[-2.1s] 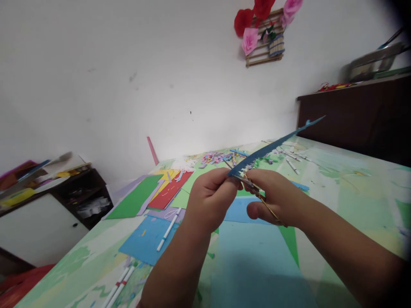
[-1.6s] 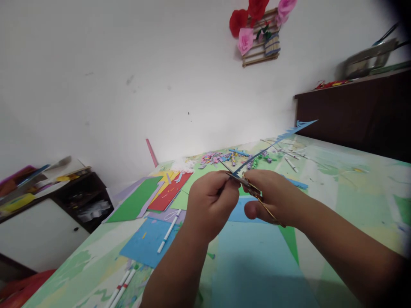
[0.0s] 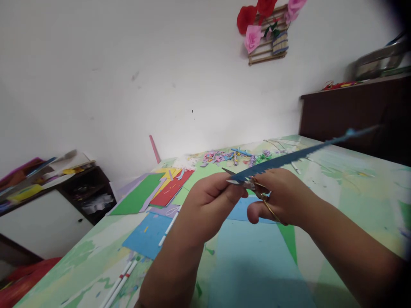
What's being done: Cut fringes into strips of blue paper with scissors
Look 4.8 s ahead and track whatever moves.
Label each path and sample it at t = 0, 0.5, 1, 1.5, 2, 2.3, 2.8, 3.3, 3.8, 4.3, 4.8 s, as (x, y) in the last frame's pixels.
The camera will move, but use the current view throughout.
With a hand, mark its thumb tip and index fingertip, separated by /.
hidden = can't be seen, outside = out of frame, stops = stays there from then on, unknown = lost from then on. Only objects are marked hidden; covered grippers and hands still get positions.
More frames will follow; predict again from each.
gold-handled scissors: (252, 185) (261, 166) (284, 149) (291, 160) (307, 161) (281, 173) (271, 179) (300, 156) (288, 164) (285, 159) (273, 171)
long fringed blue paper strip: hidden hidden hidden (284, 180) (308, 180) stops
wide blue paper strip: (241, 210) (241, 210) (241, 210) (241, 210) (258, 210) (257, 210) (249, 212) (247, 144) (205, 159) (233, 130) (228, 146)
left hand: (239, 187)/(246, 198) (212, 165)/(208, 176) (226, 174)/(219, 181) (245, 180)/(236, 192) (241, 210)/(238, 204) (240, 206)/(238, 201) (243, 201)/(241, 198) (261, 185)/(246, 176) (248, 169)/(247, 165) (233, 162)/(235, 168) (243, 164)/(241, 171)
right hand: (243, 221)/(255, 197) (255, 174)/(267, 185) (275, 149)/(268, 167) (275, 172)/(273, 170) (299, 169)/(301, 166) (272, 178)/(274, 174) (262, 182)/(262, 179) (276, 154)/(271, 155) (262, 164)/(272, 170) (270, 156)/(267, 159) (254, 172)/(262, 179)

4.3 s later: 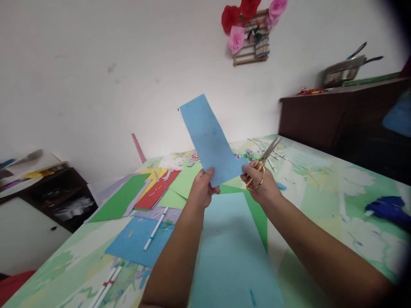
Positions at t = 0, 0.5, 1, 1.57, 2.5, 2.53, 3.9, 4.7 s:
gold-handled scissors: (261, 163) (249, 174) (232, 190) (230, 191) (230, 190) (230, 190) (245, 173) (241, 184)
wide blue paper strip: (211, 141) (207, 157) (199, 130) (196, 130) (195, 133) (195, 132) (204, 196) (184, 204)
left hand: (215, 167)/(217, 171) (223, 169)/(223, 174) (223, 170)/(224, 184) (219, 170)/(223, 186) (219, 170)/(223, 186) (219, 170)/(223, 186) (221, 202)/(220, 196) (223, 181)/(224, 184)
right hand: (248, 160)/(246, 162) (233, 176)/(240, 181) (222, 191)/(220, 191) (221, 191)/(217, 191) (221, 192)/(224, 202) (221, 192)/(224, 203) (237, 173)/(241, 187) (234, 194)/(245, 192)

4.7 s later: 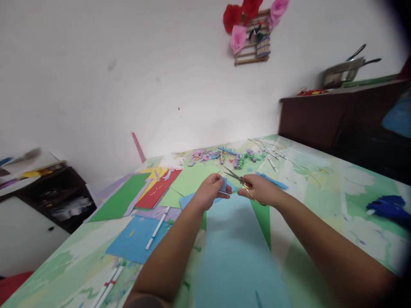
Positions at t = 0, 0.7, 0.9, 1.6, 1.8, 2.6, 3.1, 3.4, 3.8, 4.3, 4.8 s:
gold-handled scissors: (243, 181) (237, 186) (236, 186) (237, 192) (236, 188) (238, 194) (238, 188) (235, 190) (236, 191) stops
left hand: (225, 178)/(226, 181) (228, 183)/(226, 197) (226, 182)/(224, 199) (224, 194)/(225, 204) (222, 186)/(221, 201) (226, 196)/(224, 208) (221, 192)/(225, 201) (222, 187)/(222, 203) (222, 189)/(224, 206) (225, 193)/(225, 202) (225, 191)/(226, 208)
right hand: (236, 191)/(247, 189) (231, 203)/(240, 194) (228, 206)/(239, 196) (228, 215)/(247, 198) (228, 212)/(243, 196) (229, 217)/(249, 202) (230, 208)/(249, 198) (229, 209)/(241, 201) (229, 209)/(242, 203) (229, 213)/(247, 201) (232, 216)/(247, 203)

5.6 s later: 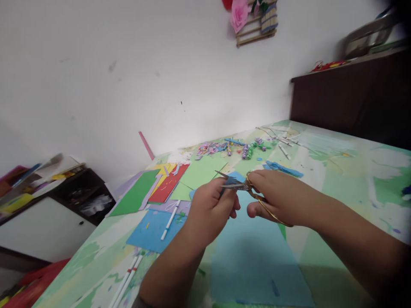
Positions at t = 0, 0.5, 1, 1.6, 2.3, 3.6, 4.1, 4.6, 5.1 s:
left hand: (232, 191)/(237, 206) (235, 193)/(238, 197) (234, 182)/(241, 191) (232, 186)/(238, 202) (237, 188)/(240, 201) (237, 188)/(239, 199) (229, 182)/(232, 203) (233, 183)/(235, 200) (229, 189)/(236, 196)
right hand: (239, 211)/(254, 196) (241, 210)/(257, 195) (243, 201)/(261, 190) (242, 213)/(260, 198) (242, 211)/(258, 194) (244, 210)/(262, 189) (240, 212)/(256, 195) (239, 206)/(257, 194) (241, 203)/(259, 191)

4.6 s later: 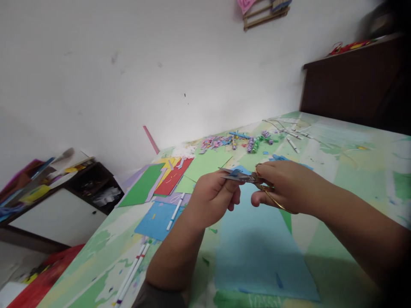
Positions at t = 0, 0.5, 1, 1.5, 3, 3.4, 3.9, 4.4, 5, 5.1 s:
left hand: (238, 176)/(240, 193) (234, 182)/(241, 189) (234, 180)/(238, 190) (231, 183)/(234, 194) (233, 182)/(237, 195) (230, 185)/(235, 194) (230, 185)/(236, 189) (234, 180)/(238, 191) (235, 184)/(236, 196) (237, 185)/(236, 197)

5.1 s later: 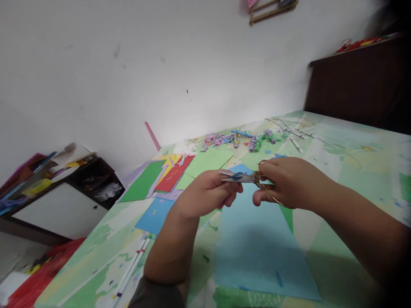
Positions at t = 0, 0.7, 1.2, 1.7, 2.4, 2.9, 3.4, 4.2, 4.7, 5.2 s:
left hand: (240, 183)/(239, 195) (237, 178)/(239, 194) (239, 179)/(242, 191) (239, 176)/(239, 195) (243, 178)/(246, 190) (243, 181)/(247, 188) (241, 173)/(241, 189) (246, 182)/(240, 199) (247, 175)/(245, 194) (246, 174)/(249, 191)

